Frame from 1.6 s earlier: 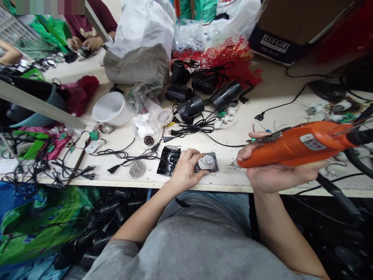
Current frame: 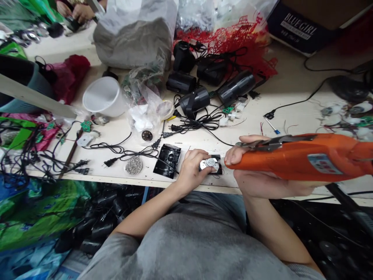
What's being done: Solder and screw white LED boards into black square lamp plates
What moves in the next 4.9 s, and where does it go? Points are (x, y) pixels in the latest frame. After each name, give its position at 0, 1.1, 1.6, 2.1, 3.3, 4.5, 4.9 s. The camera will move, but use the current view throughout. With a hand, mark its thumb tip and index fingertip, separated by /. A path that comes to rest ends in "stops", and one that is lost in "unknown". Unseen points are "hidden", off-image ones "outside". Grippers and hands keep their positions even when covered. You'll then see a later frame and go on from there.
orange electric screwdriver: (303, 158) (303, 158) (286, 156) hidden (243, 152) (269, 132) (337, 118)
black square lamp plate: (213, 165) (215, 165) (214, 165) (208, 164) (206, 164) (207, 167) (207, 167)
left hand: (214, 167)/(211, 158) (215, 167)/(209, 169) (215, 167)/(209, 170) (205, 166)/(203, 169) (200, 167)/(198, 173) (131, 163)/(131, 168) (162, 164)/(157, 169)
right hand: (340, 188)/(245, 138) (350, 191)/(247, 144) (324, 190)/(238, 147) unknown

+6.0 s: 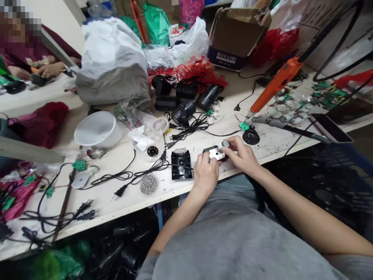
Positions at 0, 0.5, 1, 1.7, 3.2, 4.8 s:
gray soldering iron: (294, 130) (294, 130) (294, 130) (294, 130) (294, 130) (298, 163)
small round metal motor: (226, 144) (239, 164) hidden hidden (232, 163) (232, 163)
left hand: (218, 161)/(215, 163) (216, 160)/(214, 162) (216, 161)/(213, 161) (213, 160)/(210, 153) (214, 160)/(218, 159) (220, 165)/(220, 161)
right hand: (222, 148)/(224, 143) (235, 165)/(232, 162) (233, 163)/(227, 160) (212, 153)/(213, 148) (218, 149)/(215, 147) (278, 157)/(274, 152)

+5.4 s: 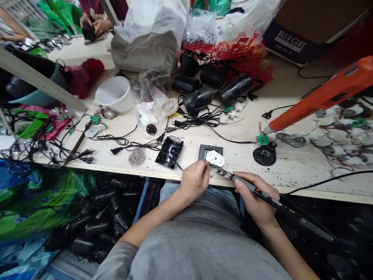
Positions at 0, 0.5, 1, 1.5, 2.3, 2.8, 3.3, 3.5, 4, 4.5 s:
gray soldering iron: (268, 199) (264, 197) (263, 199) (261, 201) (262, 202) (263, 202) (261, 203) (261, 203) (372, 200) (330, 170)
left hand: (207, 168)/(209, 167) (207, 168)/(209, 165) (207, 168)/(208, 164) (207, 167)/(207, 168) (207, 166)/(206, 172) (207, 167)/(206, 172) (206, 166)/(205, 172) (206, 166)/(205, 172) (203, 165)/(203, 170) (210, 169)/(206, 165)
right hand: (236, 179)/(233, 174) (233, 179)/(230, 174) (234, 181)/(230, 176) (232, 182)/(228, 176) (232, 182)/(228, 176) (236, 183)/(232, 177) (234, 185)/(230, 179) (233, 184)/(228, 179) (336, 177)/(348, 163) (263, 156)/(275, 155)

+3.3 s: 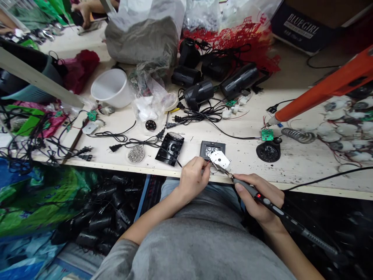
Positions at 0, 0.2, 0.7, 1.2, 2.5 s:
gray soldering iron: (266, 201) (265, 201) outside (340, 168) hidden
left hand: (207, 163)/(207, 169) (208, 163)/(207, 169) (205, 162)/(204, 168) (212, 166)/(208, 162) (231, 193)/(240, 195)
right hand: (237, 183)/(233, 177) (236, 182)/(231, 176) (348, 176)/(362, 161) (267, 153)/(280, 151) unknown

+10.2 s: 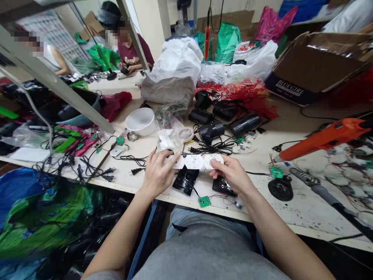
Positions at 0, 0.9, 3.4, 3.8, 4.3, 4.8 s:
strip of white LED boards: (188, 161) (183, 146) hidden (148, 155) stops
white LED board: (216, 162) (241, 168) (240, 183) (228, 182) stops
left hand: (175, 166)/(180, 153) (192, 146)/(187, 149) (152, 155)/(154, 153) (211, 194)/(214, 193) (220, 198)/(221, 193) (213, 189)/(215, 188)
right hand: (209, 161)/(209, 165) (242, 165)/(239, 172) (236, 172)/(237, 166) (224, 175)/(221, 175) (229, 182)/(227, 175) (233, 180)/(228, 174)

